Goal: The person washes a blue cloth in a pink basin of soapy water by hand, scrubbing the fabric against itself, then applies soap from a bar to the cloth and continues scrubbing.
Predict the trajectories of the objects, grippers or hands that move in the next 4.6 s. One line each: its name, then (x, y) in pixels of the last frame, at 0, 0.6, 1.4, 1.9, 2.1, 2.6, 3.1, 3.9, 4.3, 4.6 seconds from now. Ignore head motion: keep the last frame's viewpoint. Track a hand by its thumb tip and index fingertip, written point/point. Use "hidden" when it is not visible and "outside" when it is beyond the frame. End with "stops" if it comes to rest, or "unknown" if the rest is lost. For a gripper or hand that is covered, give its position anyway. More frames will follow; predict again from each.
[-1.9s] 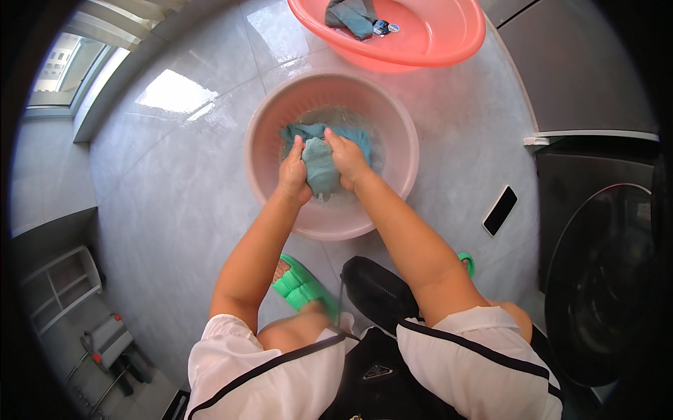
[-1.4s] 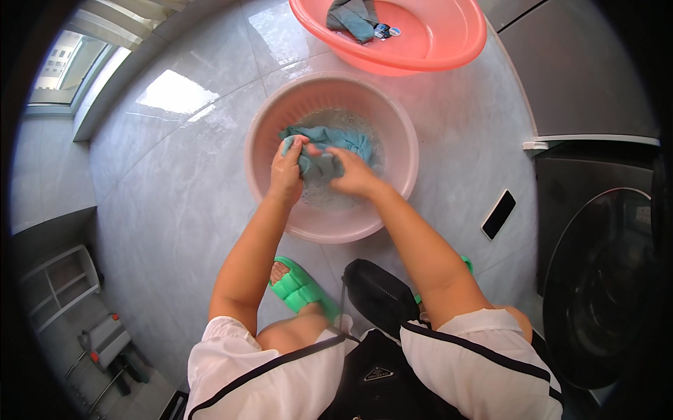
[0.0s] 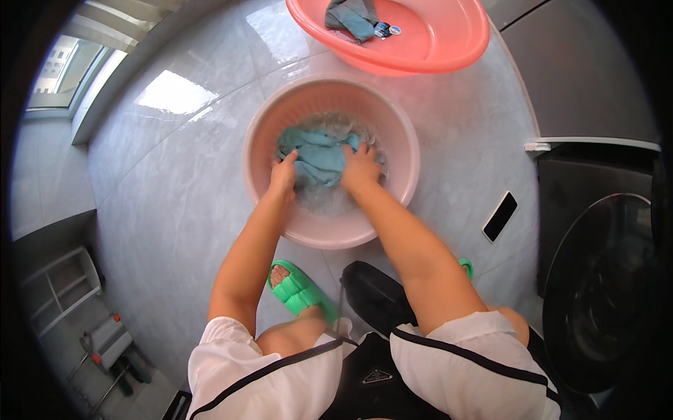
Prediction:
light blue cloth: (319, 155) (311, 174) (293, 161) (314, 163) (325, 155) (325, 155) (333, 169) (329, 170) (320, 167) (331, 197)
left hand: (291, 152)/(278, 156) (301, 154)/(312, 153) (287, 153)/(307, 159) (294, 157)/(300, 156) (295, 160)/(295, 169) (300, 147)/(308, 162) (308, 149)/(328, 151) (296, 147)/(307, 141) (271, 136)/(311, 140) (314, 182)/(339, 177)
right hand: (338, 176)/(336, 148) (308, 171)/(308, 160) (292, 185)/(289, 179) (327, 150)/(329, 155) (342, 161)/(346, 139) (333, 168)/(328, 147) (316, 190)/(307, 179) (338, 158)/(330, 145) (336, 155)/(332, 140) (314, 167)/(319, 161)

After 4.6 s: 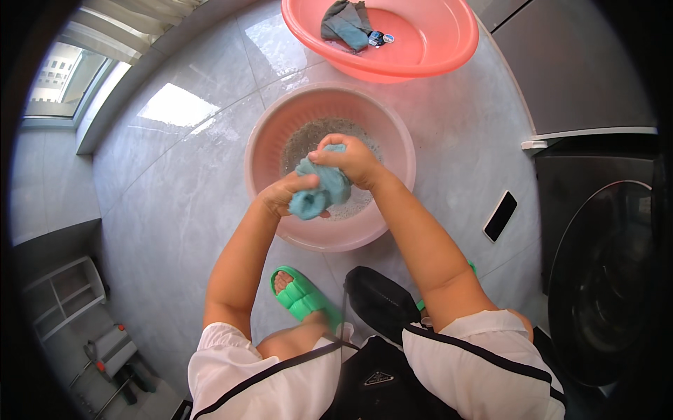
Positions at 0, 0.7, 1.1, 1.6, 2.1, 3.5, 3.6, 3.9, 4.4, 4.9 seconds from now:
light blue cloth: (321, 186) (334, 147) (307, 158) (311, 155) (332, 193) (306, 146) (311, 145) (315, 146) (326, 121) (385, 99)
left hand: (304, 171)/(329, 169) (327, 174)/(304, 125) (271, 141)/(307, 141) (292, 153)/(290, 144) (341, 180)/(339, 180) (136, 238)/(201, 288) (141, 238)/(204, 286) (164, 230)/(224, 267) (226, 127)/(254, 128) (289, 142)/(294, 141)
right hand: (304, 158)/(309, 154) (316, 138)/(321, 132) (301, 166)/(301, 140) (314, 142)/(304, 142) (322, 157)/(312, 161) (303, 139)/(295, 129) (305, 138)/(296, 129) (311, 138)/(302, 129) (338, 111)/(327, 98) (388, 63)/(380, 65)

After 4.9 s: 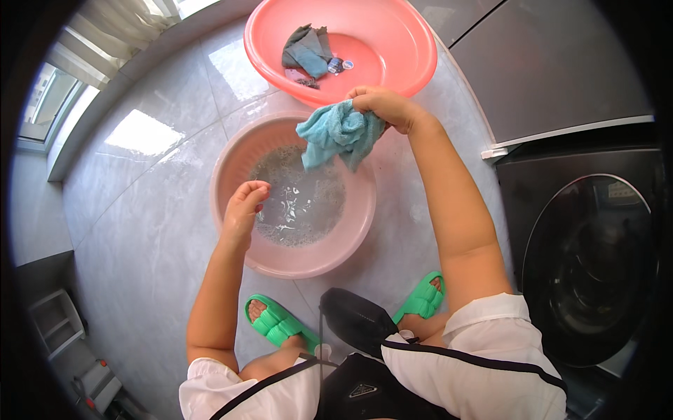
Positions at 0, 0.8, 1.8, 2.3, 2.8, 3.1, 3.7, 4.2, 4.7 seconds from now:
light blue cloth: (341, 133) (372, 74) (362, 98) stops
teal cloth with scalloped edge: (307, 52) (307, 52) (302, 31) (273, 16) (260, 209) (278, 203) (276, 193) (270, 198) (244, 185)
left hand: (251, 188)/(256, 186) (276, 206)/(273, 174) (242, 200)/(249, 176) (185, 165)/(221, 163) (196, 203)/(206, 201) (234, 211)/(224, 201) (258, 209)/(253, 186) (207, 180)/(218, 179) (169, 217)/(183, 201)
right hand: (340, 107)/(333, 108) (352, 48)/(352, 46) (283, 1)/outside unknown

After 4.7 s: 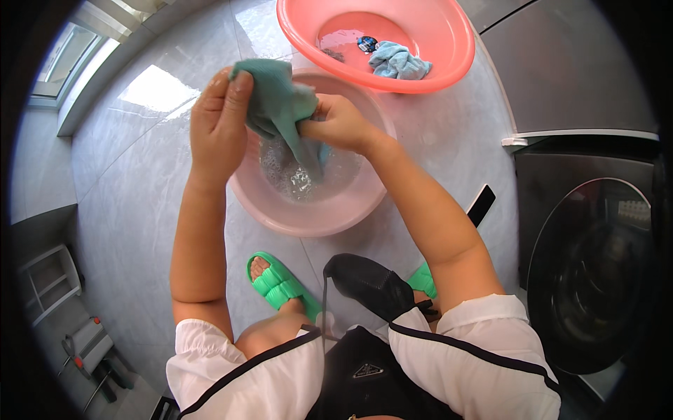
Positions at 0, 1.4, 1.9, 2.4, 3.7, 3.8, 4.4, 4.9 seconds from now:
teal cloth with scalloped edge: (282, 110) (295, 133) (293, 130) (281, 135) (259, 138) (258, 138) (253, 138) (254, 134)
left hand: (227, 82)/(246, 73) (272, 141)/(291, 159) (254, 138)/(271, 137) (256, 117)/(282, 118) (224, 125)/(247, 111) (222, 126)/(246, 112) (219, 133)/(242, 117) (217, 129)/(238, 113)
right hand: (286, 127)/(277, 109) (320, 111)/(300, 116) (335, 113)/(315, 114) (315, 126)/(290, 133) (282, 149)/(283, 142) (286, 146)/(289, 141) (268, 159)/(273, 159) (326, 139)/(327, 139)

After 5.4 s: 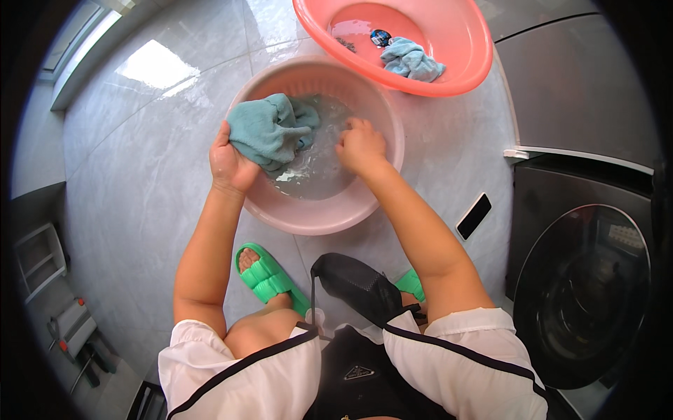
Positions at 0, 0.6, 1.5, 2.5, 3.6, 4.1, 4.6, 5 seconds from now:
teal cloth with scalloped edge: (270, 130) (273, 131) hidden (265, 130) (267, 133) (293, 131) (305, 128) (296, 141)
right hand: (334, 150)/(333, 138) (300, 134)/(298, 124) (339, 135)/(337, 127) (326, 119)/(309, 114) (313, 149)/(315, 120) (287, 136)/(286, 133) (278, 141)/(284, 148) (313, 121)/(300, 125)

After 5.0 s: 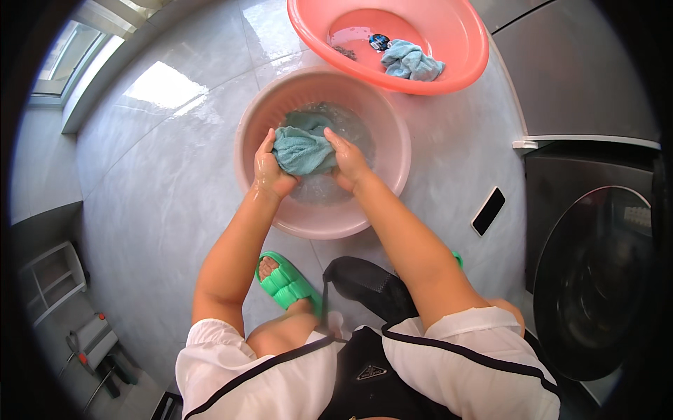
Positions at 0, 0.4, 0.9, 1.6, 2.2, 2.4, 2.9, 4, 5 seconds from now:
teal cloth with scalloped edge: (304, 146) (312, 136) (342, 123) (307, 125) (313, 131) (307, 121) (291, 126) (352, 112) (418, 109)
left hand: (269, 130)/(289, 127) (299, 123)/(303, 119) (303, 107)/(311, 122) (269, 108)/(287, 99) (272, 117)/(294, 107) (272, 121)/(296, 111) (251, 120)/(272, 104) (308, 97)/(330, 89) (403, 86)/(400, 84)
right hand: (319, 126)/(308, 132) (317, 131)/(305, 138) (323, 139)/(322, 146) (356, 97)/(338, 103) (374, 91)/(328, 94) (287, 160)/(288, 123) (301, 152)/(294, 141) (379, 137)/(378, 117) (537, 116)/(542, 122)

